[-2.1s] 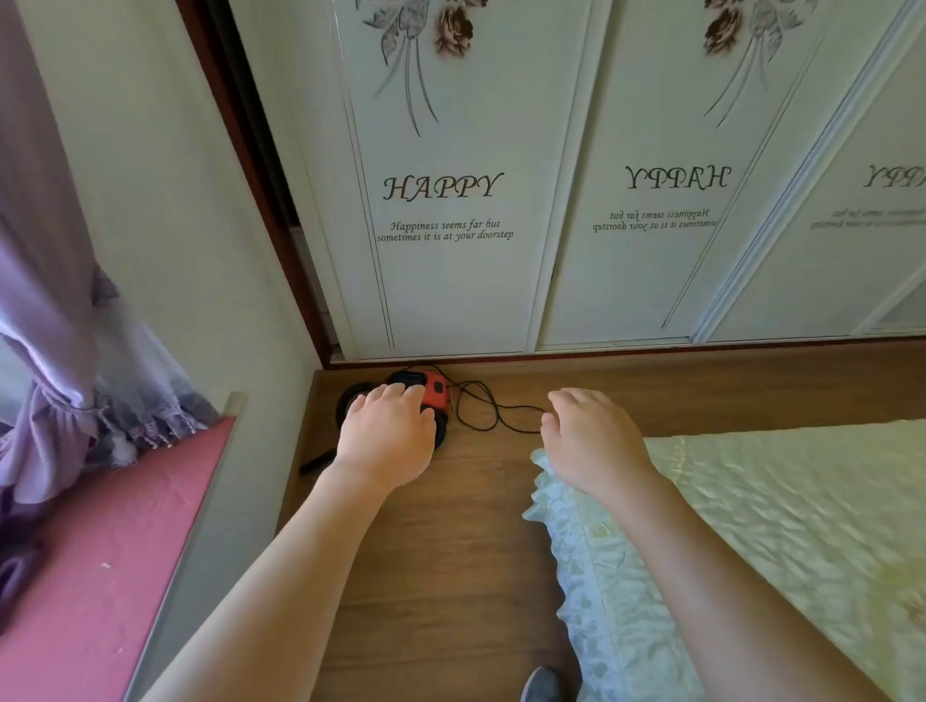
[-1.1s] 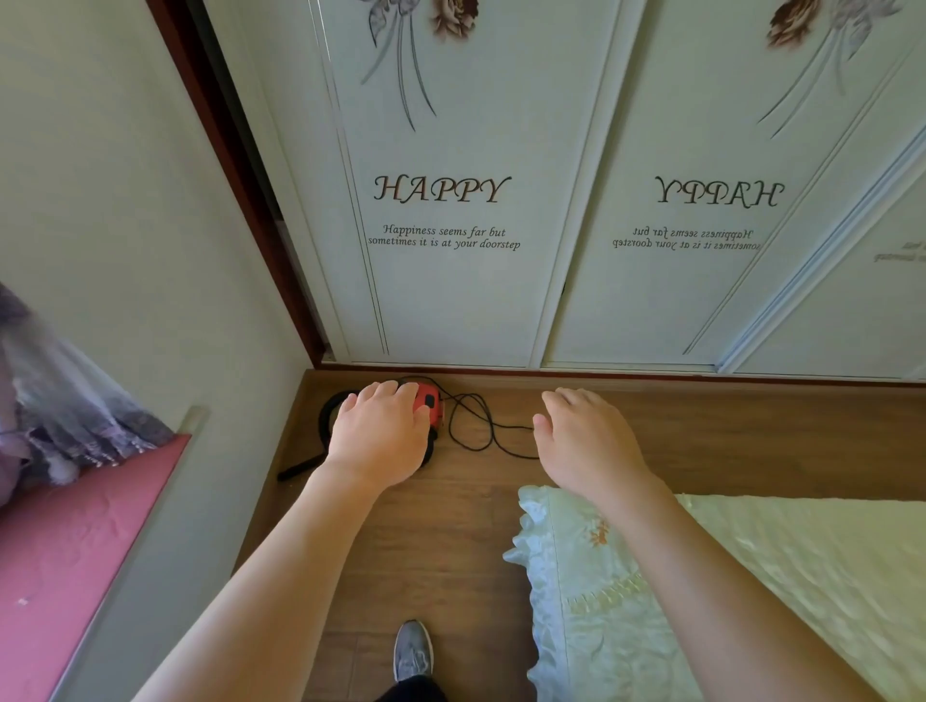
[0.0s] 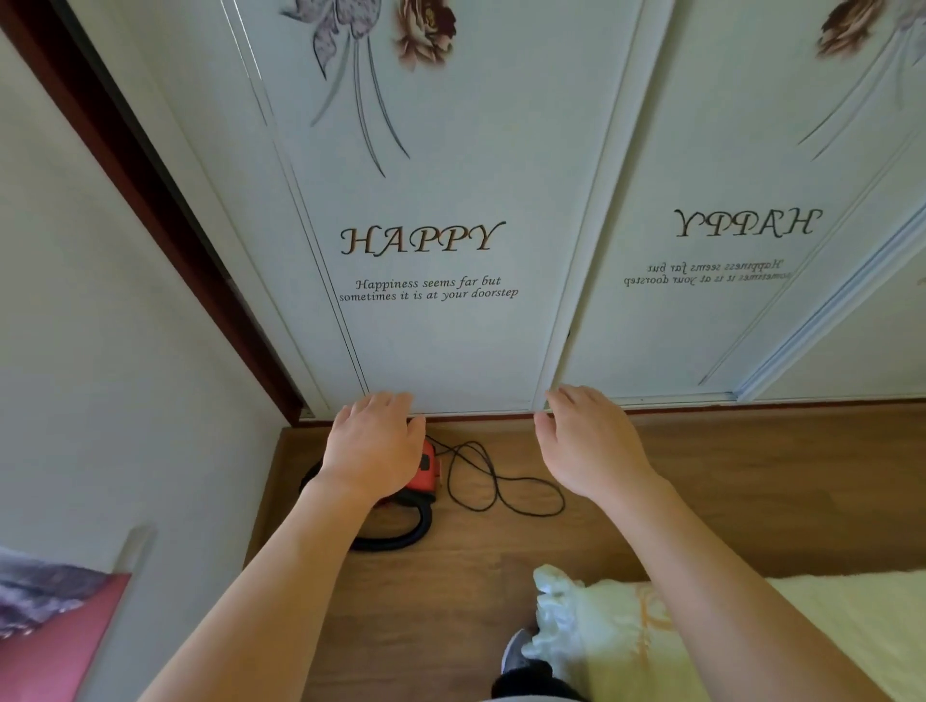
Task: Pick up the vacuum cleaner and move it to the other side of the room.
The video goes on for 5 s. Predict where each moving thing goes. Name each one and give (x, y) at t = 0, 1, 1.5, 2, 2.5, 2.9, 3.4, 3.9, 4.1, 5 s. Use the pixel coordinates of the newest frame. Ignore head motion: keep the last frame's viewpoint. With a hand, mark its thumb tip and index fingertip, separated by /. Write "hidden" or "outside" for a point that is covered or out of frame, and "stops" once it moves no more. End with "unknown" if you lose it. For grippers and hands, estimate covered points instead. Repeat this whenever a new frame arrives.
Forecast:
black power plug with cord: (477, 476) (477, 476) (477, 476) (477, 476) (477, 476) (477, 476) (477, 476) (477, 476) (477, 476) (363, 483)
left hand: (416, 414)/(409, 399) (361, 310)/(362, 316) (313, 302)/(308, 313) (329, 333)/(309, 349) (300, 388)/(289, 404) (311, 402)/(301, 415) (335, 439)/(323, 449) (358, 473)/(343, 484) (362, 483)/(346, 496) (363, 503)/(362, 509)
right hand: (545, 411)/(553, 416) (450, 278)/(459, 289) (389, 265)/(398, 272) (374, 291)/(366, 298) (339, 332)/(342, 337) (340, 359)/(335, 362) (353, 402)/(346, 405) (368, 436)/(365, 437) (372, 446)/(371, 445) (374, 452)/(380, 460)

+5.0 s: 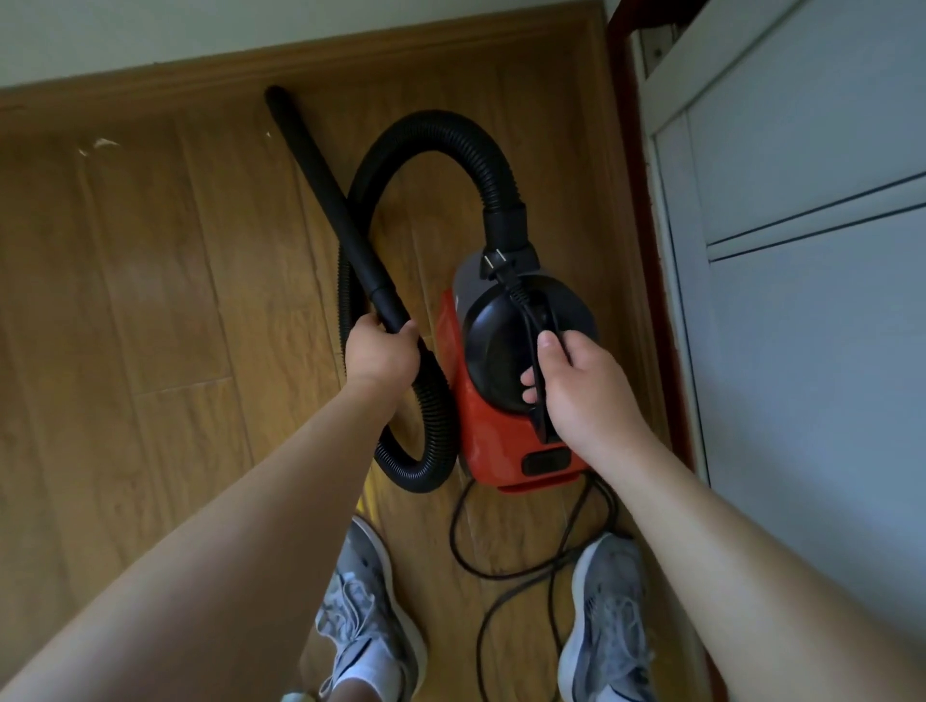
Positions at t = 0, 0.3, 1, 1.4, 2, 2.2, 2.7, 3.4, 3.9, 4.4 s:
black power plug with cord: (501, 269) (522, 260) (491, 280) (503, 226) hidden hidden hidden hidden hidden hidden
left hand: (408, 318)/(398, 315) (407, 331)/(392, 320) (361, 416)/(326, 367) (261, 517)/(209, 408) unknown
right hand: (547, 328)/(526, 348) (546, 327)/(522, 348) (522, 375)/(495, 409) (581, 405)/(519, 484) unknown

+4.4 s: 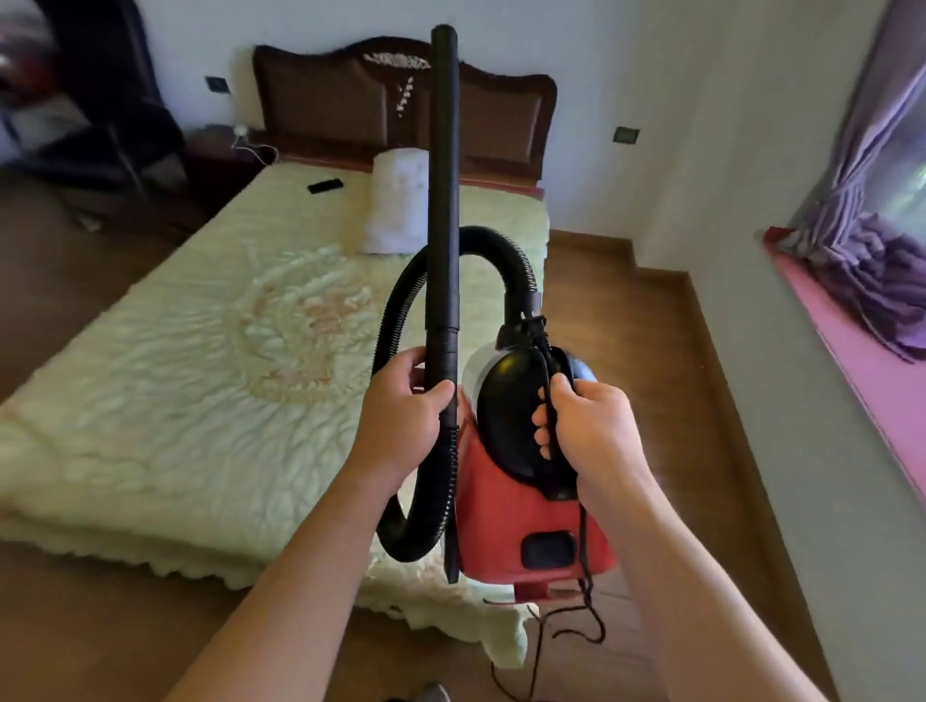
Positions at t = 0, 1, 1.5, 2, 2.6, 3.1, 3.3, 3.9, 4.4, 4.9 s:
black power plug with cord: (537, 329) outside outside outside outside outside outside outside outside outside
left hand: (448, 384)/(452, 359) outside outside outside outside outside outside outside outside outside
right hand: (558, 376)/(539, 399) (62, 400)/(52, 433) outside outside outside outside outside outside outside outside

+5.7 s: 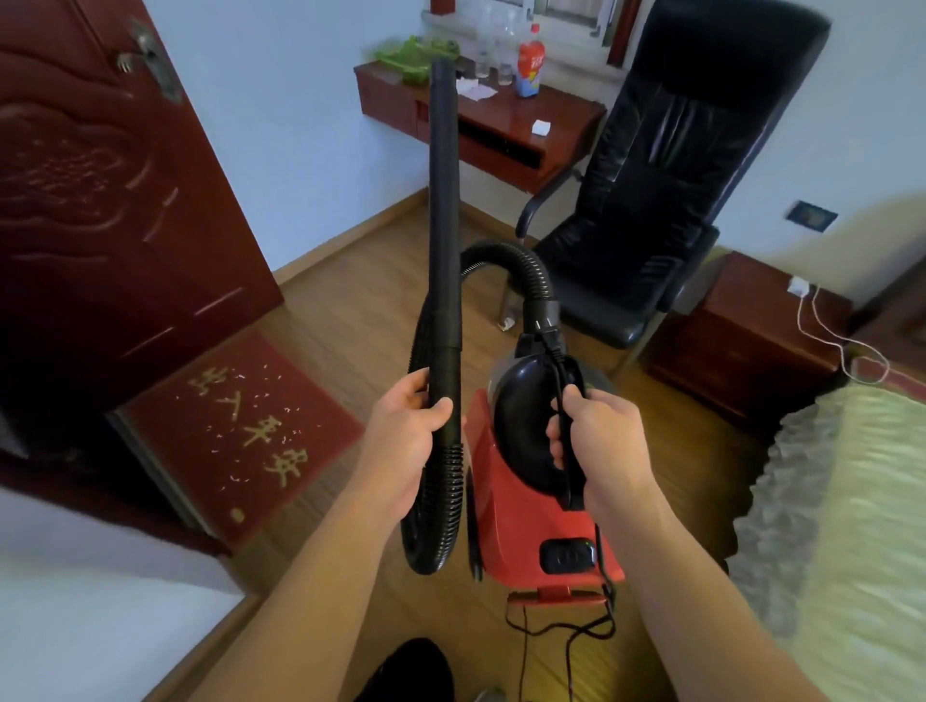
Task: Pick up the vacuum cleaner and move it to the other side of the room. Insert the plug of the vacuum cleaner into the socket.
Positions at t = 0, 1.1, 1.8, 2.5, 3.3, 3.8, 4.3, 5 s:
black power plug with cord: (551, 344) (445, 169) (404, 189) (398, 227) (402, 308) (398, 326) (389, 335) (390, 335)
left hand: (447, 402)/(451, 374) (405, 206)/(391, 199) (381, 227)/(365, 227) (387, 262)/(375, 264) (404, 344)/(393, 342) (401, 364)/(392, 361) (395, 372)/(385, 372) (395, 367)/(384, 370)
right hand: (567, 391)/(546, 404) (460, 192)/(454, 199) (423, 204)/(421, 210) (415, 237)/(412, 245) (418, 314)/(417, 321) (412, 333)/(412, 339) (403, 342)/(404, 347) (404, 340)/(405, 346)

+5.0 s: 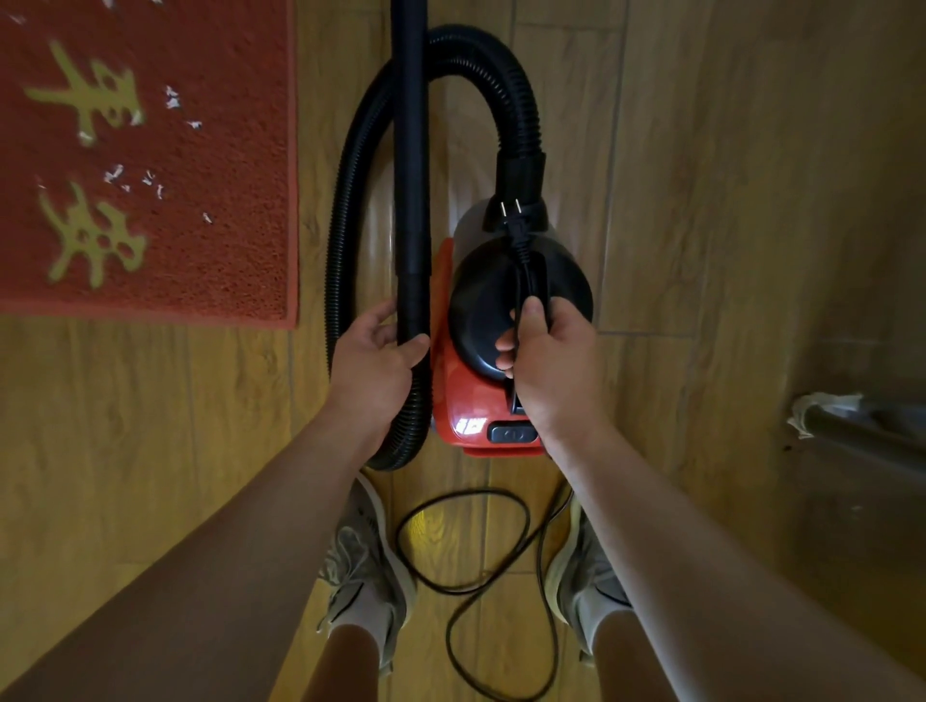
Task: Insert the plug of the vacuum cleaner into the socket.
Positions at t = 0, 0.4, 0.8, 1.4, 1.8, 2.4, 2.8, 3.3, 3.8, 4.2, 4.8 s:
black power plug with cord: (515, 226) (516, 227) (516, 226) (556, 226) (622, 224) outside hidden hidden hidden hidden hidden
left hand: (424, 336)/(402, 296) (435, 340)/(406, 299) (432, 349)/(405, 302) (497, 412)/(456, 339) (594, 488)/(581, 438) (746, 598)/(780, 645) outside unknown
right hand: (535, 297)/(510, 323) (532, 294)/(547, 255) (509, 242)/(510, 253) (529, 245)/(543, 261) (592, 249)/(619, 266) (901, 315)/outside unknown

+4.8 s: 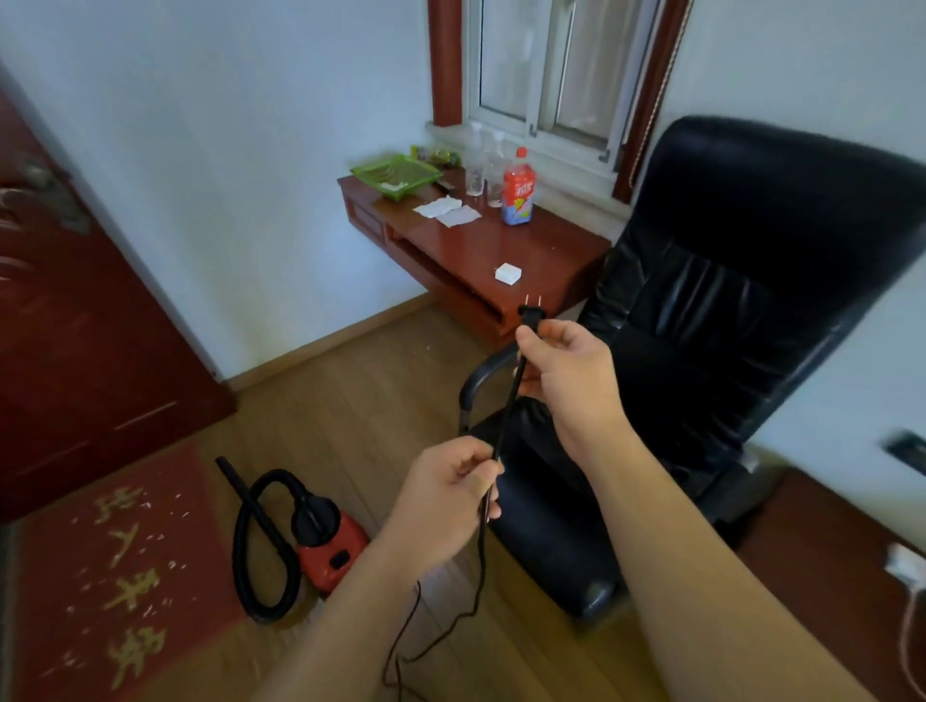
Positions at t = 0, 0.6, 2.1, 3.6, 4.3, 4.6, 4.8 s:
black power plug with cord: (531, 314) (707, 354) outside outside outside stops
left hand: (489, 465)/(503, 475) (566, 512)/(579, 536) outside outside (900, 524)/(910, 533) stops
right hand: (520, 329)/(523, 329) (677, 370)/(675, 374) outside outside outside outside outside

